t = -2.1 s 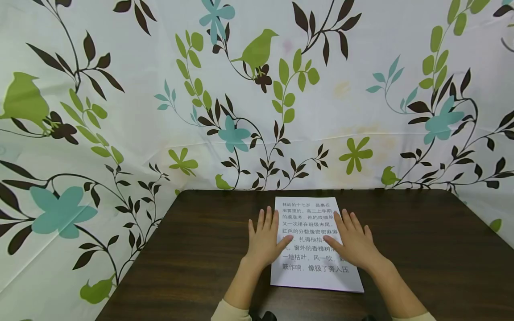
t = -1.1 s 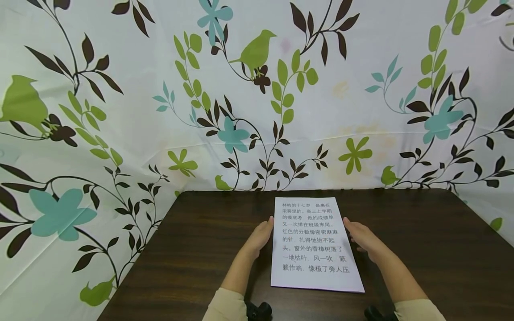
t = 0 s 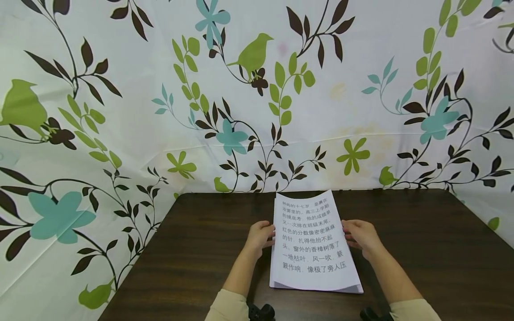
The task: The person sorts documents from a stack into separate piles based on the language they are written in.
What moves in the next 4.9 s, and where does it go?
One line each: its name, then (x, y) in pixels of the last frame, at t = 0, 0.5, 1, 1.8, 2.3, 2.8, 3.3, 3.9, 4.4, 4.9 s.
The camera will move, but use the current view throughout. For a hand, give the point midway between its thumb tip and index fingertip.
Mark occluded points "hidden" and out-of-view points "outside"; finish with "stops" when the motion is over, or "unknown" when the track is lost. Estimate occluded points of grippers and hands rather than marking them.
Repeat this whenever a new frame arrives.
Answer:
sheet with Chinese text: (310, 239) (310, 239) (313, 238) (300, 215) (278, 209) (252, 212) (231, 220) (227, 230) (226, 240) (226, 241)
left hand: (269, 227) (277, 239) (278, 242) (262, 225) (240, 218) (212, 222) (192, 228) (188, 237) (190, 243) (188, 246)
right hand: (343, 225) (340, 239) (346, 240) (335, 217) (313, 210) (285, 212) (264, 220) (258, 234) (254, 244) (252, 247)

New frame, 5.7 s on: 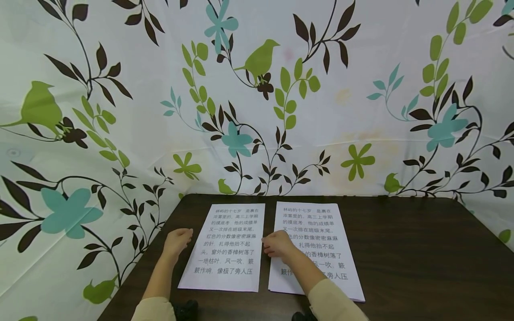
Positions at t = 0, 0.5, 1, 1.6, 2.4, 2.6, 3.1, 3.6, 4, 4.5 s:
sheet with Chinese text: (312, 245) (312, 245) (312, 245) (312, 245) (312, 245) (312, 245) (310, 244) (312, 246) (316, 244) (307, 233)
left hand: (185, 232) (211, 214) (232, 210) (259, 219) (269, 236) (271, 236) (274, 234) (278, 245) (281, 244) (270, 235)
right hand: (262, 245) (273, 229) (305, 213) (336, 219) (348, 237) (348, 236) (347, 233) (346, 245) (351, 244) (345, 235)

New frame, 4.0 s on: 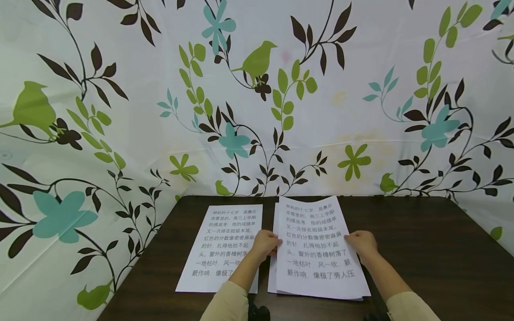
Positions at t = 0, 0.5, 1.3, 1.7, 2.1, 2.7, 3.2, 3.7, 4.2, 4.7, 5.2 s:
sheet with Chinese text: (316, 244) (306, 233) (276, 218) (257, 218) (239, 220) (225, 228) (224, 237) (226, 245) stops
left hand: (279, 244) (269, 236) (235, 222) (218, 222) (199, 224) (184, 229) (184, 238) (188, 245) (189, 248) (187, 246) (184, 240)
right hand: (349, 243) (342, 235) (311, 219) (293, 217) (275, 221) (260, 231) (256, 239) (257, 247) (257, 249) (257, 247) (259, 244)

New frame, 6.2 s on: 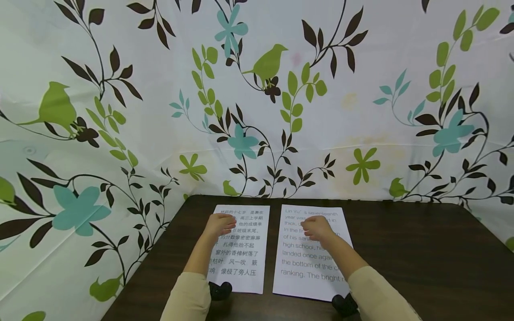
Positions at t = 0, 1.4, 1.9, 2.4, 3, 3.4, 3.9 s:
sheet with English text: (316, 248) (316, 248) (317, 248) (316, 249) (317, 254) (317, 253) (329, 244)
left hand: (231, 220) (277, 239) (278, 236) (278, 238) (280, 248) (281, 248) (289, 240)

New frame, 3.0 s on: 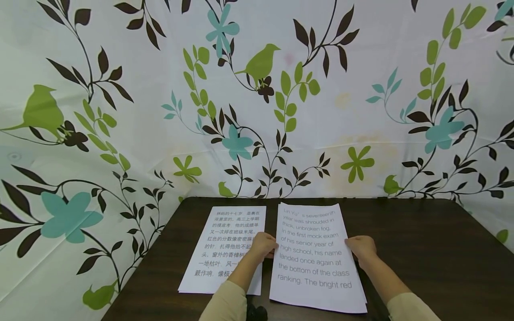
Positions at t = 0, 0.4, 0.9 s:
sheet with English text: (313, 253) (314, 252) (325, 243)
left hand: (277, 249) (278, 248) (285, 240)
right hand: (349, 247) (349, 245) (363, 237)

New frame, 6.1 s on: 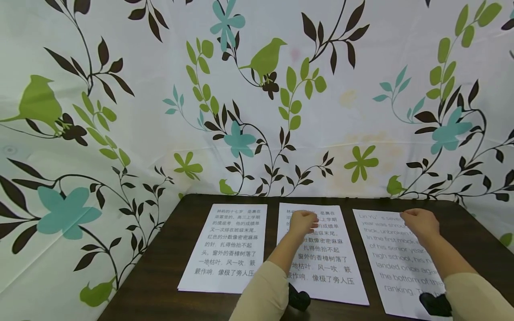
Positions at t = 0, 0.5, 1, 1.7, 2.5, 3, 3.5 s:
left hand: (317, 217) (288, 214) (277, 223) (276, 231) (276, 230) (275, 228) (279, 235)

